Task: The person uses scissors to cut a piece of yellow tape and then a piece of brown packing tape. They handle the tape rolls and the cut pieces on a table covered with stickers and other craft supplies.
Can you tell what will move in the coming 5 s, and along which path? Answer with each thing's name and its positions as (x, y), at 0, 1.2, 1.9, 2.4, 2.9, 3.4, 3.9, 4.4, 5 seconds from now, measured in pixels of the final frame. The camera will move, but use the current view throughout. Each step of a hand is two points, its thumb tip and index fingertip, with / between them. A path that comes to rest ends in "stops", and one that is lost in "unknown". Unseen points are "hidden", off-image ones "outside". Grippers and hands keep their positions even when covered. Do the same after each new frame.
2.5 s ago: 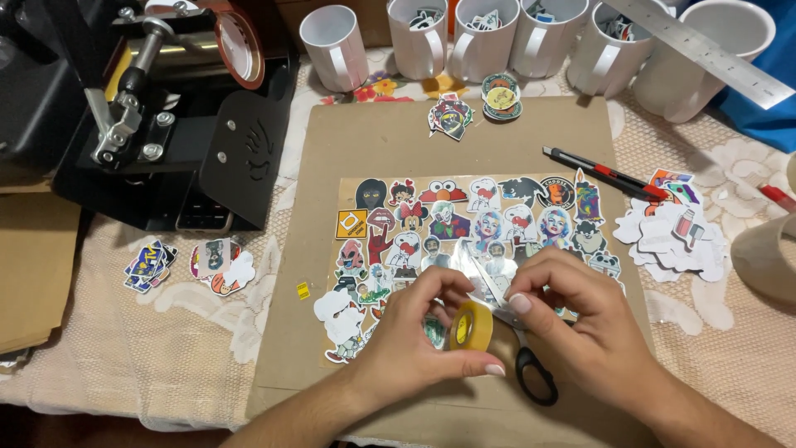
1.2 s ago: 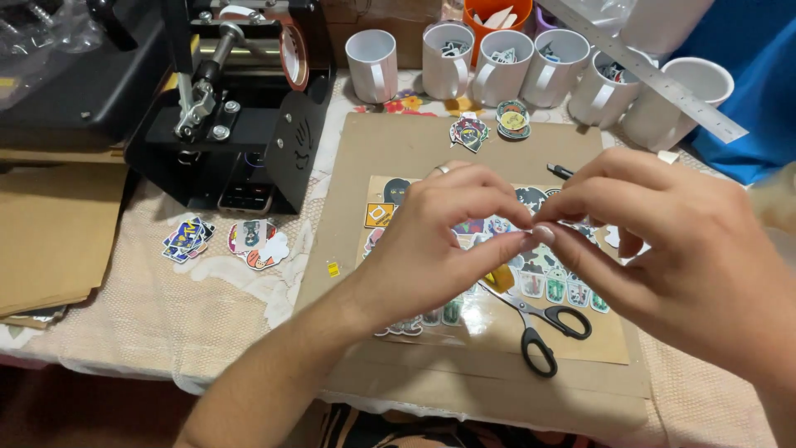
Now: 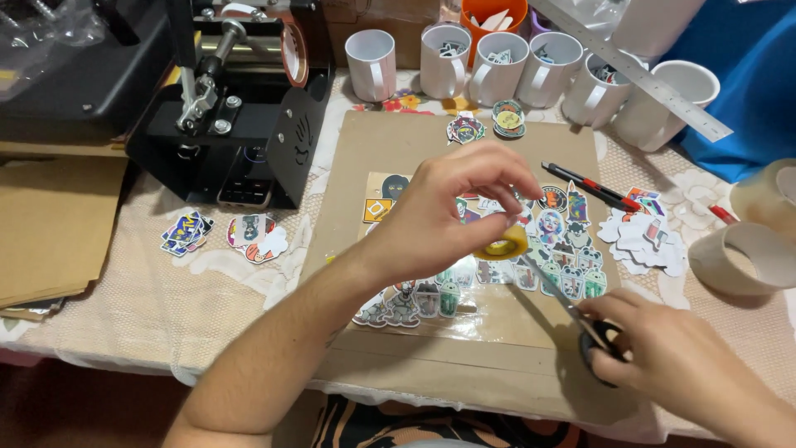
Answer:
small yellow tape roll: (501, 244) (493, 261) (499, 269) (500, 258) (501, 261) (495, 262) (493, 272) (495, 266) (498, 260)
black-handled scissors: (573, 312) (663, 306) (557, 322) stops
left hand: (501, 217)/(536, 201) (501, 228)/(551, 195) (497, 248)/(539, 212) (490, 234)/(514, 210) (493, 241)/(507, 212) (494, 243)/(513, 214) (494, 252)/(521, 225) (502, 247)/(515, 221) (515, 264)/(517, 242)
right hand: (592, 352)/(578, 319) (671, 363)/(670, 302) (528, 238)/(528, 209) (638, 279)/(625, 285) (673, 343)/(702, 357) (697, 349)/(736, 378) (576, 306)/(586, 291) (511, 260)/(509, 261) (520, 249)/(522, 255)

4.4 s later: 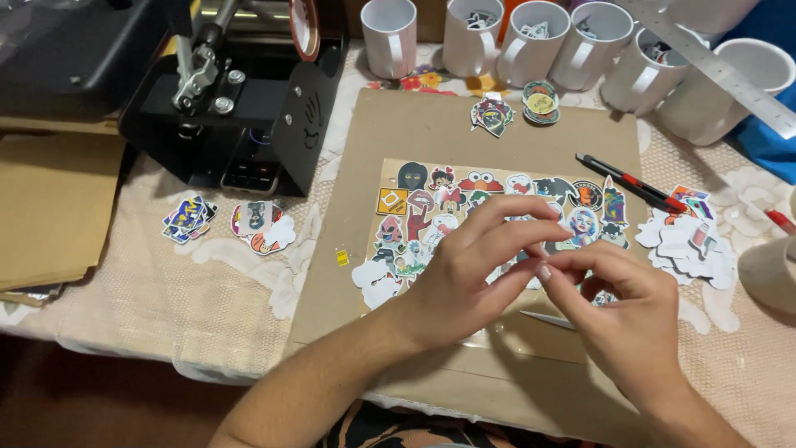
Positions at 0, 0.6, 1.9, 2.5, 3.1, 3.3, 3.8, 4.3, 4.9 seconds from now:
small yellow tape roll: (529, 280) (534, 270) (513, 280) (516, 291) (513, 293) (493, 307) (530, 290) stops
black-handled scissors: (566, 324) (566, 324) (595, 328) (606, 337) (608, 330) (605, 323) (591, 297) (585, 289) (585, 289)
left hand: (540, 259)/(562, 233) (554, 279)/(559, 253) (538, 244)/(537, 248) (538, 248)/(543, 255) (540, 253)/(543, 259) (542, 271)/(559, 248) (496, 290)/(511, 280) (497, 341)/(512, 310) (292, 253)/(293, 238)
right hand: (545, 269)/(543, 271) (558, 258)/(560, 265) (639, 368)/(605, 318) (597, 390)/(602, 357) (601, 379)/(602, 350) (600, 365)/(600, 338) (616, 347)/(608, 319) (532, 331)/(520, 309) (584, 316)/(585, 311)

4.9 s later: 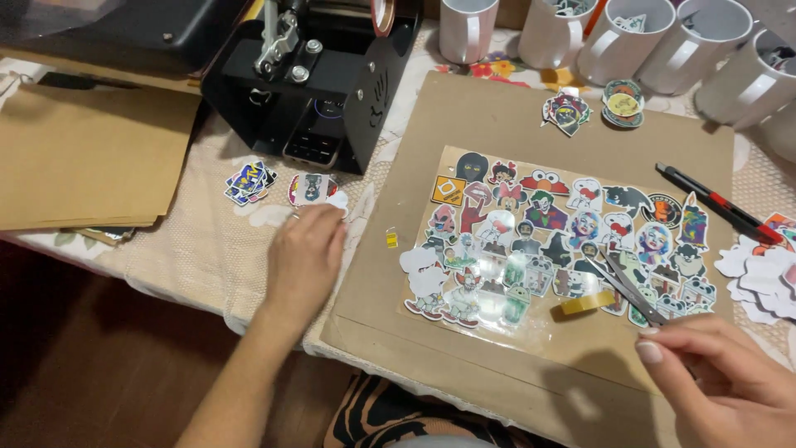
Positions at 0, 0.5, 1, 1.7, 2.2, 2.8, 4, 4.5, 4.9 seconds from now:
small yellow tape roll: (587, 302) (587, 302) (587, 302) (587, 302) (587, 302) (587, 302) (572, 305) (583, 359) (603, 369)
gray portrait sticker with white back: (312, 188) (320, 188) (420, 256) (479, 303) (503, 317) outside stops
left hand: (343, 229)/(345, 214) (288, 211)/(313, 187) (400, 262)/(408, 247) (464, 313)/(477, 285) (483, 338)/(481, 301) (458, 304)/(467, 295) (556, 324)/(554, 302) (542, 350)/(551, 335) (562, 370)/(580, 348)
right hand: (646, 339)/(648, 334) (632, 351)/(639, 345) (523, 338)/(524, 339) (489, 308)/(498, 319) (497, 312)/(518, 311) outside (566, 359)/(561, 341) (554, 383)/(572, 367) (600, 381)/(595, 382)

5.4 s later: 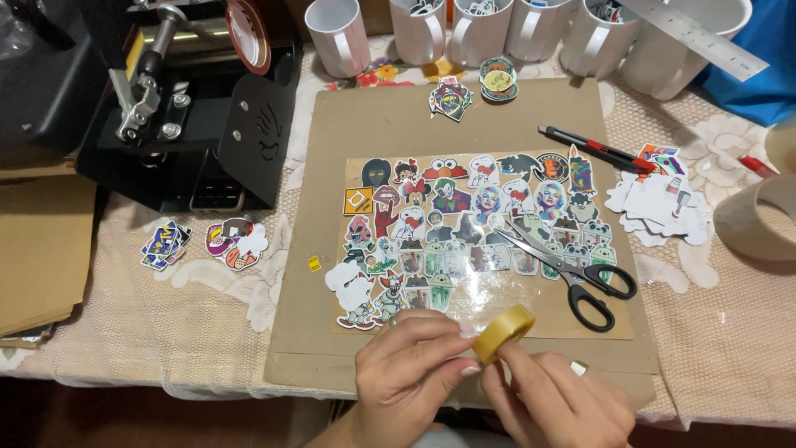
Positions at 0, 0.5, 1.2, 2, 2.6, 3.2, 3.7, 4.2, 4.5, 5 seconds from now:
small yellow tape roll: (502, 333) (367, 200) (341, 144) stops
brown packing tape roll: (757, 220) (757, 220) (647, 213) (458, 263) (474, 231) (508, 206) (516, 207) (517, 212) (490, 240) (473, 213)
left hand: (474, 361)/(470, 337) (357, 205)/(353, 185) (454, 199)/(444, 154) (472, 263)/(476, 223) (436, 237)/(464, 220) (476, 254)/(484, 231) (478, 259)/(494, 245) (475, 257)/(491, 263) (492, 288)/(483, 189) (503, 278)/(465, 192)
right hand: (505, 345)/(503, 340) (585, 283)/(586, 264) (693, 266)/(674, 253) (482, 305)/(490, 277) (485, 295)/(494, 250) (502, 261)/(500, 253) (510, 268)/(507, 263) (507, 272)/(501, 261) (486, 298)/(491, 283) (525, 256)/(539, 240)

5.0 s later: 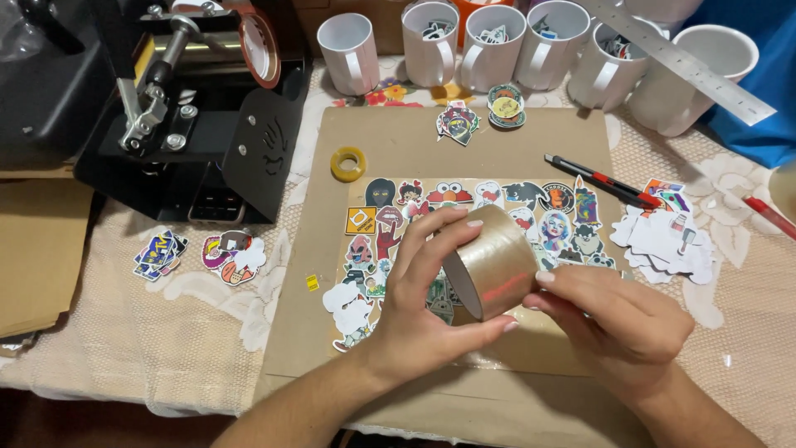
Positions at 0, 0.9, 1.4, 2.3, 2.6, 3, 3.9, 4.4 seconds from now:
right hand: (534, 296)/(549, 281) (548, 303)/(541, 299) (555, 302)/(535, 297) (556, 301)/(543, 292) (544, 303)/(546, 288) (539, 296)/(555, 291) (564, 295)/(539, 296) (556, 305)/(534, 302)

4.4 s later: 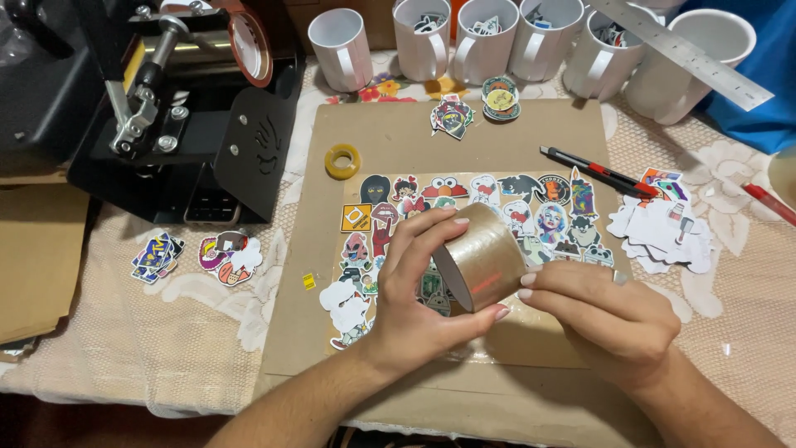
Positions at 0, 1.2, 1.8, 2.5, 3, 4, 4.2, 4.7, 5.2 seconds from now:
brown packing tape roll: (479, 258) (478, 258) (476, 253) (474, 251) (524, 261) (514, 260) (515, 260) (508, 264) (508, 266)
left hand: (501, 306)/(463, 226) (502, 304)/(462, 227) (503, 290)/(472, 252) (480, 302)/(447, 209) (470, 283)/(478, 253) (476, 273)/(463, 216) (479, 268)/(478, 255) (457, 254)/(464, 260) (462, 231)/(466, 233)
right hand: (550, 297)/(528, 294) (554, 292)/(530, 291) (536, 275)/(542, 270) (513, 326)/(545, 260) (502, 318)/(503, 298) (512, 302)/(520, 291) (508, 303)/(515, 292) (495, 302)/(525, 297) (497, 305)/(507, 266)

